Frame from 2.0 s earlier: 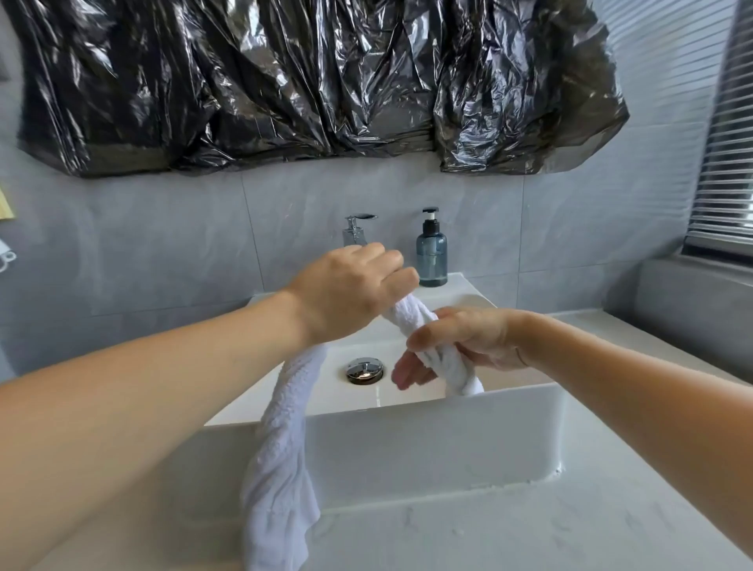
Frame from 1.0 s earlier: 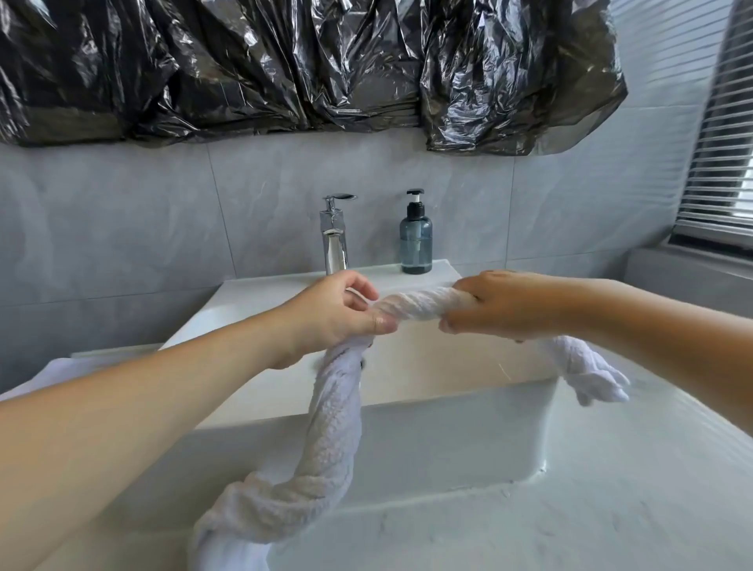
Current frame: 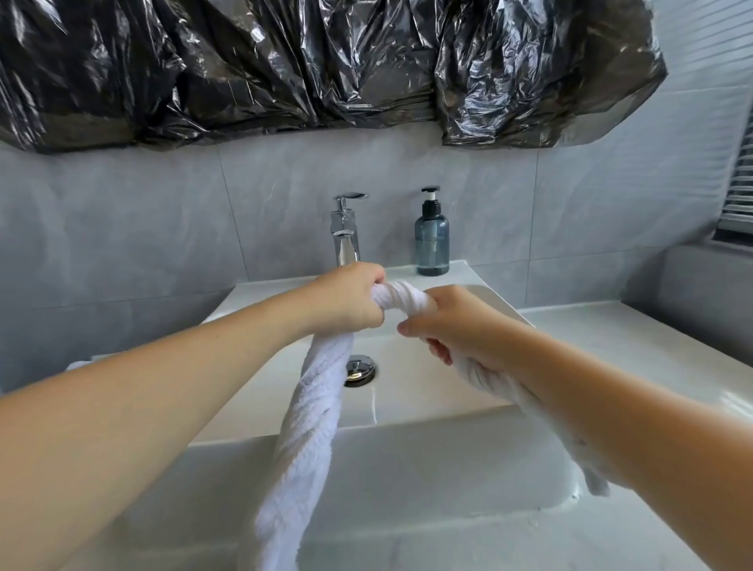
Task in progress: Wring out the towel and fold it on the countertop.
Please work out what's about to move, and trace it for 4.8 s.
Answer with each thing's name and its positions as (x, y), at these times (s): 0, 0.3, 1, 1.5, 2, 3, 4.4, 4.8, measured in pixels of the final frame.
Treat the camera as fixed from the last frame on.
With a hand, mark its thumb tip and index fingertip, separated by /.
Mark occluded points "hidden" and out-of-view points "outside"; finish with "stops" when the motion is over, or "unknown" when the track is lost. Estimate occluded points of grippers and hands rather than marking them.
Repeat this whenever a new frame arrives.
plain white towel: (394, 294) (392, 229) (459, 293) (561, 404) (432, 339) (417, 225) (334, 299) (343, 293)
left hand: (373, 314)/(375, 304) (390, 247)/(404, 207) (278, 167)/(332, 96) outside (287, 229)/(322, 199) (308, 197)/(310, 162) (300, 322)/(306, 311) (321, 304)/(322, 297)
right hand: (404, 328)/(418, 325) (417, 279)/(385, 281) (363, 306)/(382, 305) unknown

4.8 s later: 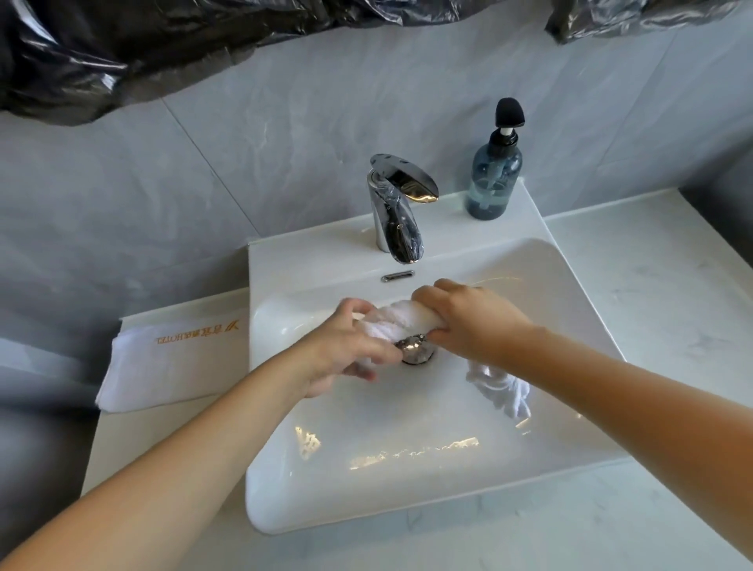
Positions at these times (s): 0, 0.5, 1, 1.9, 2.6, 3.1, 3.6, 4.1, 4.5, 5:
plain white towel: (412, 318) (463, 365) (527, 309) (448, 332) (472, 316) (467, 314) (252, 354) (173, 397) (180, 417) (162, 382)
left hand: (402, 358)/(386, 316) (506, 456)/(491, 421) (469, 396)/(468, 381) (428, 374)/(421, 355) (455, 364)/(473, 362) (400, 333)/(405, 287) (186, 284)/(176, 290) (147, 350)/(155, 340) (181, 371)/(193, 355) (152, 352)/(154, 335)
right hand: (429, 328)/(413, 299) (435, 328)/(436, 313) (551, 353)/(502, 302) (453, 321)/(455, 305) (472, 316)/(482, 295) (458, 344)/(454, 298) (227, 313)/(251, 316) (198, 378)/(190, 376) (203, 363)/(199, 369) (180, 329)/(190, 338)

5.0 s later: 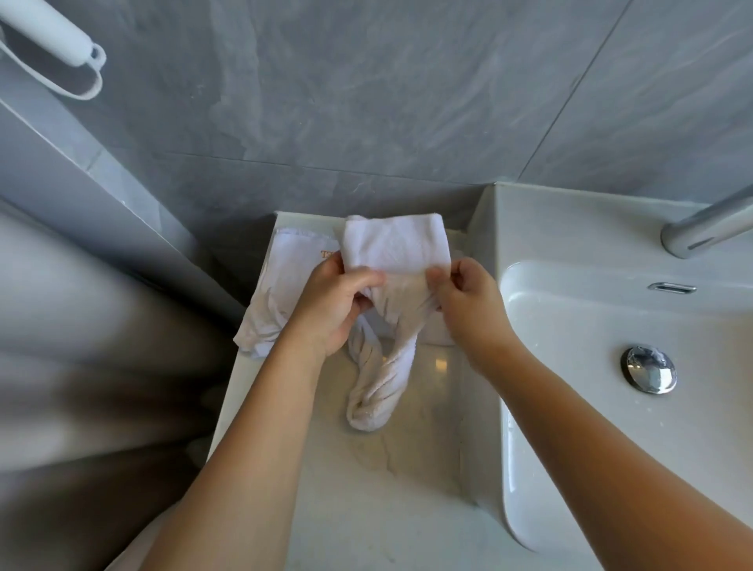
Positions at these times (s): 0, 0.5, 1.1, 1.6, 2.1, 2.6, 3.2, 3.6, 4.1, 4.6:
plain white towel: (386, 318) (392, 302) (385, 298) (381, 295) (384, 297) (389, 289) (387, 288) (377, 293) (389, 297) (389, 302)
left hand: (384, 278)/(385, 257) (360, 256)/(342, 256) (343, 229)/(360, 258) (338, 286)/(338, 248) (361, 272)/(355, 254) (334, 247)/(317, 235) (378, 300)/(365, 260) (336, 242)/(326, 241) (352, 264)/(334, 247) (364, 298)/(354, 272)
right hand: (432, 264)/(432, 278) (425, 261)/(434, 262) (417, 278)/(410, 275) (452, 267)/(444, 249) (420, 306)/(420, 311) (456, 263)/(461, 251) (417, 276)/(422, 281) (442, 238)/(442, 251) (434, 272)/(433, 250) (429, 302)/(444, 250)

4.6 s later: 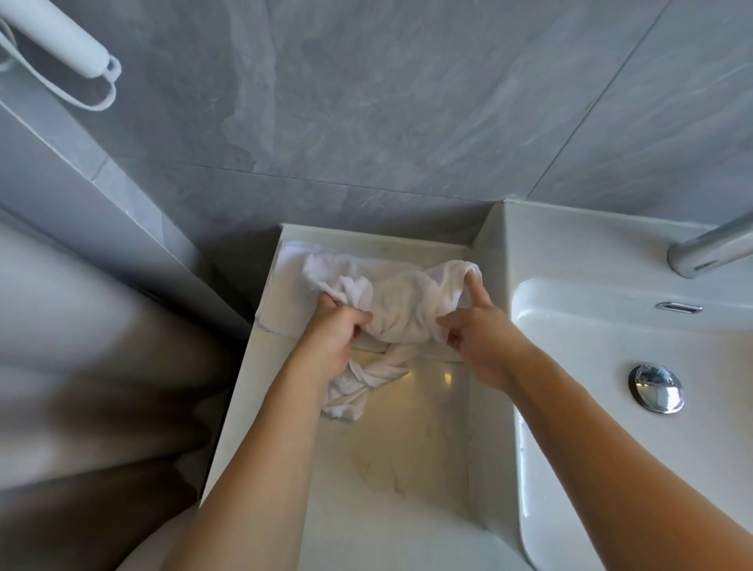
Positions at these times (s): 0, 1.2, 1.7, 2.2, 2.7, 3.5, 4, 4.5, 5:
plain white towel: (398, 318) (406, 296) (428, 307) (460, 364) (510, 349) (430, 327) (397, 341) (371, 324) (378, 322)
left hand: (372, 313)/(362, 286) (325, 265)/(330, 260) (403, 317)/(380, 319) (442, 309)/(423, 302) (444, 275)/(402, 229) (390, 374)/(402, 330) (368, 312)/(362, 304) (338, 348)/(301, 341) (361, 342)/(381, 313)
right hand: (439, 319)/(453, 266) (549, 275)/(534, 239) (546, 287)/(557, 222) (486, 362)/(476, 343) (617, 360)/(606, 394) (470, 409)/(457, 361) (445, 359)/(438, 365) (379, 390)/(389, 397) (419, 355)/(426, 379)

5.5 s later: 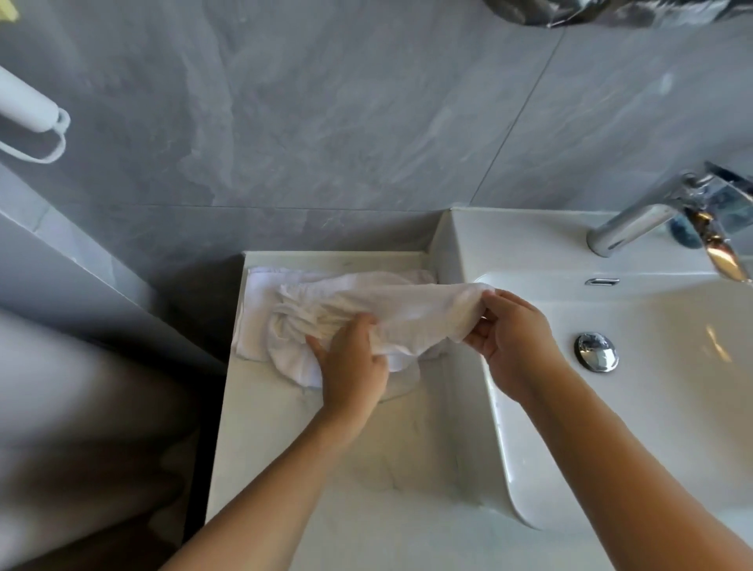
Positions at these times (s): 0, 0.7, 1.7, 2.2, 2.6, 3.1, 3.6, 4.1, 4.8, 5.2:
plain white towel: (376, 318) (360, 365) (351, 368) (391, 362) (424, 353) (395, 385) (346, 301) (338, 457) (331, 442) (337, 434)
left hand: (371, 346)/(374, 326) (287, 340)/(292, 344) (293, 315)/(290, 307) (316, 355)/(299, 333) (329, 431)/(307, 421) (274, 389)/(261, 377) (214, 309)/(209, 322) (246, 473)/(252, 470) (307, 354)/(295, 364) (235, 385)/(237, 393)
right hand: (480, 305)/(461, 299) (447, 400)/(450, 342) (410, 307)/(410, 309) (474, 270)/(464, 254) (506, 257)/(520, 233) (500, 283)/(522, 275) (456, 317)/(468, 275) (413, 480)/(416, 451) (378, 387)/(375, 393) (432, 348)/(432, 336)

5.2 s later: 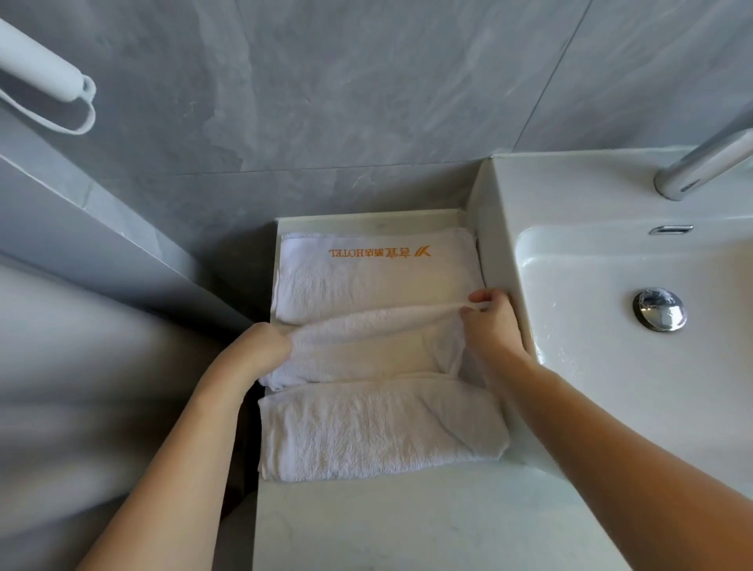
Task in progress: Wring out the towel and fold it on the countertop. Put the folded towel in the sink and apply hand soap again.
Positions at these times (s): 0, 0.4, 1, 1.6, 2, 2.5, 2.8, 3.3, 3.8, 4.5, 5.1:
plain white towel: (376, 394) (372, 393) (375, 389) (371, 386) (378, 389) (379, 376) (383, 363) (384, 411) (402, 415) stops
white towel with orange hotel logo: (376, 273) (376, 273) (376, 273) (376, 273) (376, 273) (376, 273) (376, 273) (376, 273) (376, 273) (415, 267) outside
left hand: (277, 348)/(280, 355) (293, 324)/(292, 341) (293, 339)/(292, 335) (260, 337)/(267, 321) (318, 363)/(326, 345) (309, 331)/(309, 337) (313, 330)/(304, 313) (293, 365)/(304, 370) (327, 336)/(331, 296) (356, 252)/(351, 257) outside
right hand: (472, 309)/(472, 296) (442, 334)/(439, 284) (448, 341)/(434, 308) (431, 350)/(405, 307) (425, 384)/(428, 356) (444, 330)/(443, 317) (437, 310)/(443, 295) (465, 387)/(453, 350) (440, 326)/(433, 289) (472, 242)/(475, 250) outside

